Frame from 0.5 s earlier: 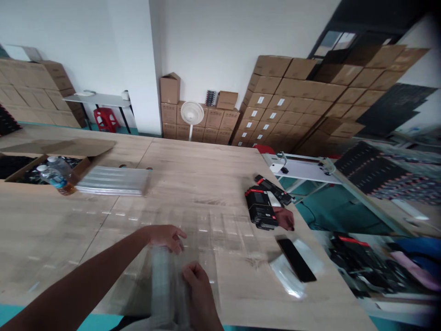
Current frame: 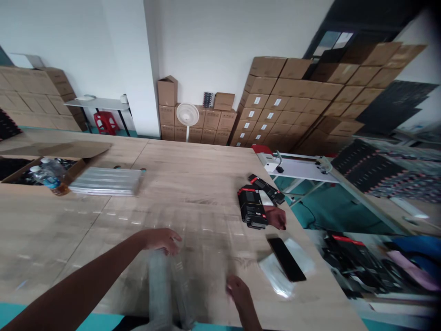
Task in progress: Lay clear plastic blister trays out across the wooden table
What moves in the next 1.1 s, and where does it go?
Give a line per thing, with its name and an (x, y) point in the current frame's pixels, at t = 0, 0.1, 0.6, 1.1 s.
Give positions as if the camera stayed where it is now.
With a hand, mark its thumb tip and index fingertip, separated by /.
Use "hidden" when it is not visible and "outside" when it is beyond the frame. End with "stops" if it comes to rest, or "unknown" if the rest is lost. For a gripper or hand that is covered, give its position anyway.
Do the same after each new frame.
stack of clear plastic trays: (160, 287) (164, 289) (182, 295) (190, 293)
clear plastic blister tray: (216, 276) (226, 279) stops
left hand: (176, 252)/(183, 243) (181, 253)/(185, 246) (199, 260)/(200, 247) unknown
right hand: (230, 271)/(231, 275) (226, 271)/(228, 273) (249, 278)/(243, 282) (195, 288)/(198, 281)

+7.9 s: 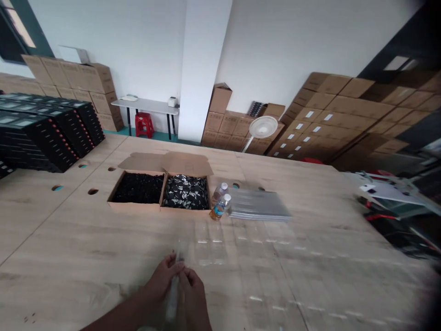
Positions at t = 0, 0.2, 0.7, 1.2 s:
stack of clear plastic trays: (173, 294) (175, 292) (176, 299) (147, 293)
left hand: (184, 262)/(183, 258) (181, 259)/(180, 259) (188, 270)/(182, 257) (152, 273)/(140, 262)
right hand: (179, 269)/(177, 275) (191, 273)/(189, 282) (193, 279)/(191, 290) unknown

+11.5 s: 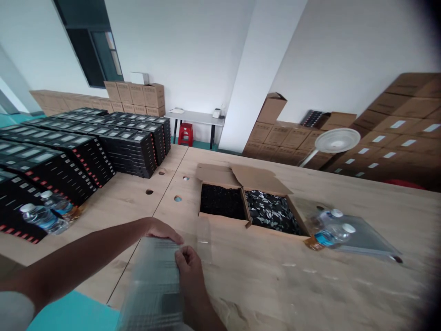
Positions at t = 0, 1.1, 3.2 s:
thick stack of clear plastic trays: (153, 285) (149, 267) (155, 271)
clear plastic blister tray: (178, 280) (220, 238) (229, 253)
left hand: (182, 242)/(177, 250) (167, 234)/(169, 243) (176, 239)/(175, 244)
right hand: (176, 252)/(179, 259) (216, 235)/(222, 232) (203, 248)/(202, 254)

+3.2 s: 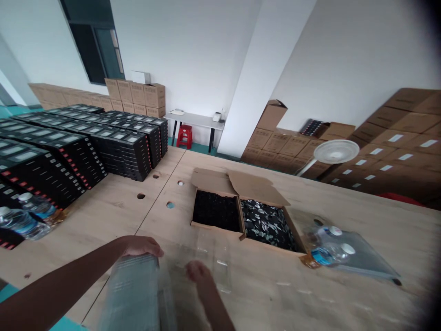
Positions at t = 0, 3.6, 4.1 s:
thick stack of clear plastic trays: (134, 292) (84, 304) (102, 305)
left hand: (161, 255)/(160, 260) (124, 262)/(125, 266) (140, 263)/(136, 266)

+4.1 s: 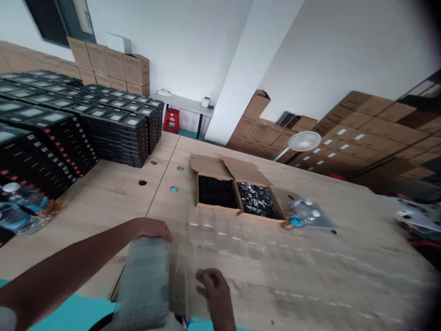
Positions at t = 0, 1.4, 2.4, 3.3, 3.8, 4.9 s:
thick stack of clear plastic trays: (145, 280) (165, 294) (166, 298) (167, 300) (173, 301) (182, 310)
clear plastic blister tray: hidden hidden hidden (218, 300) (256, 292) (263, 297)
left hand: (171, 242)/(165, 246) (189, 253)/(189, 253) (191, 257)/(191, 258) (191, 258)/(192, 255) (196, 263)/(197, 260) (202, 267)/(202, 263)
right hand: (201, 272)/(202, 274) (224, 274)/(223, 275) (244, 275)/(244, 278) (239, 281)/(235, 284) (266, 282)/(266, 283) (289, 293)/(285, 293)

